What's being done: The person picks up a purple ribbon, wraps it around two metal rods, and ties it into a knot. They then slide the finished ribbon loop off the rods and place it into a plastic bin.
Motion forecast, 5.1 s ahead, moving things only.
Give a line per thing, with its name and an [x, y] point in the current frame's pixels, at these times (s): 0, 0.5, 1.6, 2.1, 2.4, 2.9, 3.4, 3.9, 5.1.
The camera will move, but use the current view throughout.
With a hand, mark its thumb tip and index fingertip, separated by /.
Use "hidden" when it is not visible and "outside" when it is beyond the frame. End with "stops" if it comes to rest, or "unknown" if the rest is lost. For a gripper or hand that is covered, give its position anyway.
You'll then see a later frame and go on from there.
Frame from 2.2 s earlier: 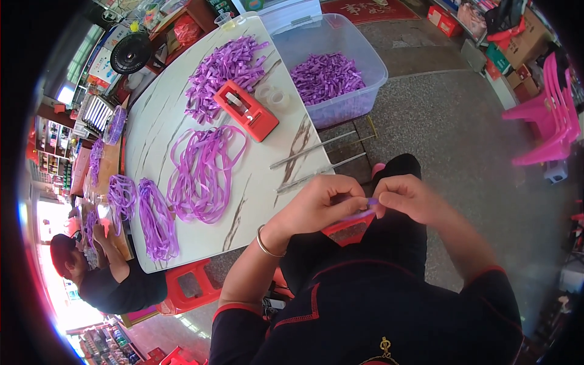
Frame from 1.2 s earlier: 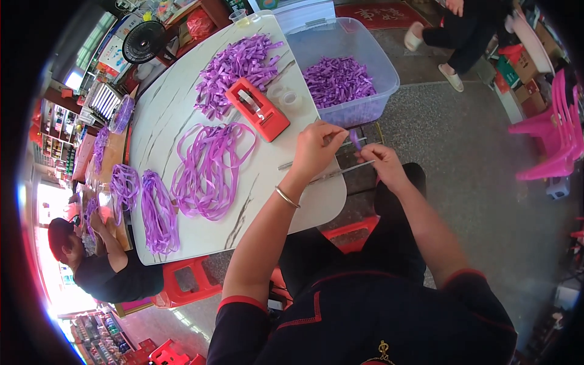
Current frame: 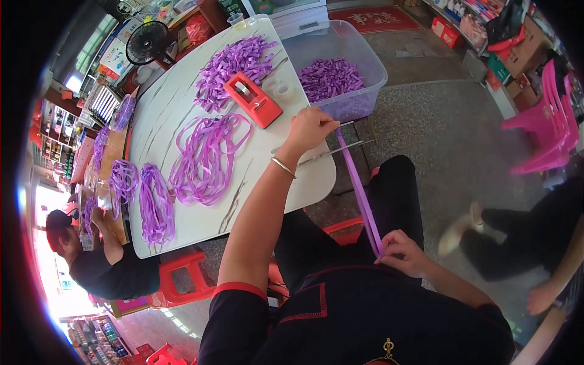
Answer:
purple ribbon loop: [360, 193] [367, 196] [349, 149] [356, 167] [342, 131] [345, 144] [344, 142] stops
left hand: [336, 126]/[332, 127] [336, 125]/[331, 126] [336, 127]/[333, 125] [335, 131]/[332, 128] [333, 125]/[329, 125] [335, 128]/[331, 126] [336, 129]/[332, 128] [338, 159]/[347, 158] [342, 170]/[344, 157]
right hand: [382, 263]/[379, 261] [396, 273]/[387, 266] [340, 131]/[338, 138] [378, 208]/[369, 207] [344, 110]/[334, 112] [341, 131]/[339, 141] [348, 152]/[348, 154] [349, 153]/[346, 156] [260, 91]/[265, 95]

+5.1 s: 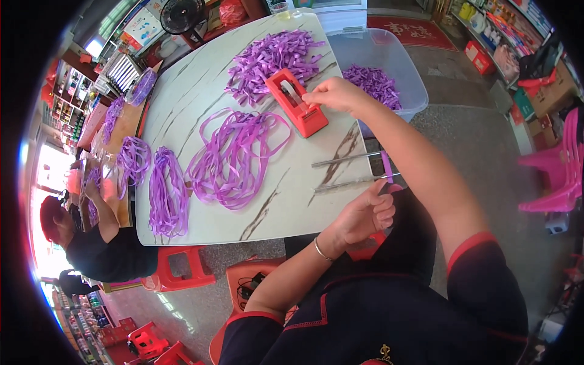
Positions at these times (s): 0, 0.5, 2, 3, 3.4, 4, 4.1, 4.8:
piece of clear tape: [299, 99] [302, 116] [384, 163] hidden hidden hidden hidden hidden
right hand: [305, 96]/[309, 100] [306, 113]/[307, 116] [385, 164]/[393, 160] [381, 165]/[369, 164] [385, 163]/[380, 164] [378, 168]/[365, 168] [377, 168]/[364, 167] [379, 164]/[367, 160]

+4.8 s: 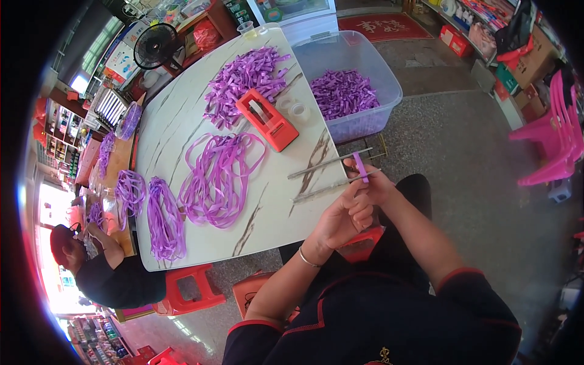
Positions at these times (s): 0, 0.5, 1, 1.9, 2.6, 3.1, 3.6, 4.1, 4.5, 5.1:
purple ribbon loop: [360, 167] [362, 167] [363, 167] [362, 167] [360, 162] [364, 167] [360, 168] [387, 158] [392, 193] hidden
left hand: [357, 200]/[368, 183] [358, 200]/[368, 181] [357, 200]/[368, 177] [357, 200]/[373, 180] [357, 200]/[365, 180] [357, 201]/[369, 177] [358, 198]/[368, 179] [355, 185]/[381, 184] [384, 192]/[391, 178] [233, 84]/[229, 79]
right hand: [359, 165]/[347, 163] [362, 163]/[356, 169] [376, 153]/[366, 164] [356, 169]/[349, 173] [362, 166]/[373, 165] [361, 164]/[357, 168] [364, 157]/[350, 161] [387, 146]/[381, 156] [393, 184]/[388, 205] [363, 179]/[357, 196]

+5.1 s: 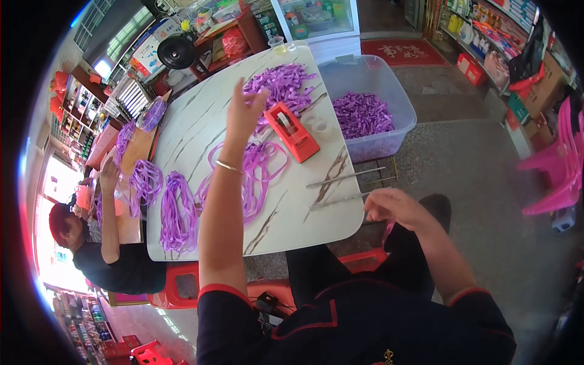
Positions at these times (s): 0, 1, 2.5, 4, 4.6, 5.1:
purple ribbon loop: hidden hidden [408, 196] [404, 174] [406, 197] [407, 222]
left hand: [267, 95]/[263, 90] [252, 138]/[249, 136] [370, 196]/[366, 191] [400, 129]/[409, 142] [353, 196]/[350, 206] [379, 208]/[375, 218]
right hand: [374, 193]/[367, 209] [341, 218]/[338, 220] [435, 186]/[435, 179] [403, 233]/[402, 231] [455, 198]/[454, 190] [444, 228]/[445, 222]

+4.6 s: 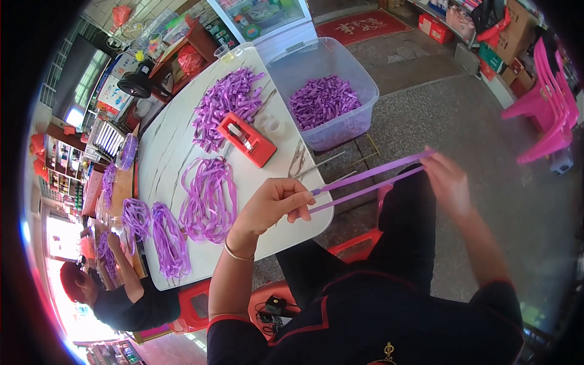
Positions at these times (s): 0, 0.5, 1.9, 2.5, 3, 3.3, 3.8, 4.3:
purple ribbon loop: [370, 181] [379, 207] [382, 188] [338, 166] [349, 178] [353, 198] [361, 218] [363, 217]
left hand: [309, 194]/[310, 204] [339, 201]/[339, 212] [312, 159]/[315, 161] [328, 157]/[325, 155] [332, 158]/[327, 155] [331, 157]/[327, 154] stops
right hand: [430, 168]/[427, 159] [425, 202]/[425, 195] [377, 165]/[374, 172] [340, 173]/[338, 176] [360, 195]/[355, 201] [376, 241]/[372, 249] [389, 282]/[385, 281] [390, 281]/[383, 280]

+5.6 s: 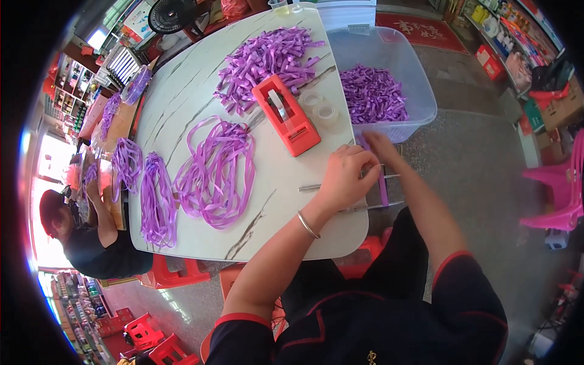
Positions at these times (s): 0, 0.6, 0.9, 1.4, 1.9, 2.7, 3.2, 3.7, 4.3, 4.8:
purple ribbon loop: [381, 181] [382, 222] [380, 183] [375, 190] stops
left hand: [370, 169]/[368, 167] [371, 175]/[367, 172] [367, 168]/[361, 166] [373, 172]/[367, 168] [371, 174]/[366, 170] [365, 192]/[370, 195] [372, 228]/[377, 206] [375, 205]/[380, 178] [377, 204]/[380, 176] [372, 236]/[373, 214]
right hand: [359, 135]/[354, 140] [395, 270]/[386, 266] [394, 170]/[380, 168] [376, 165]/[370, 172] [377, 202]/[376, 203] [380, 205]/[377, 207] stops

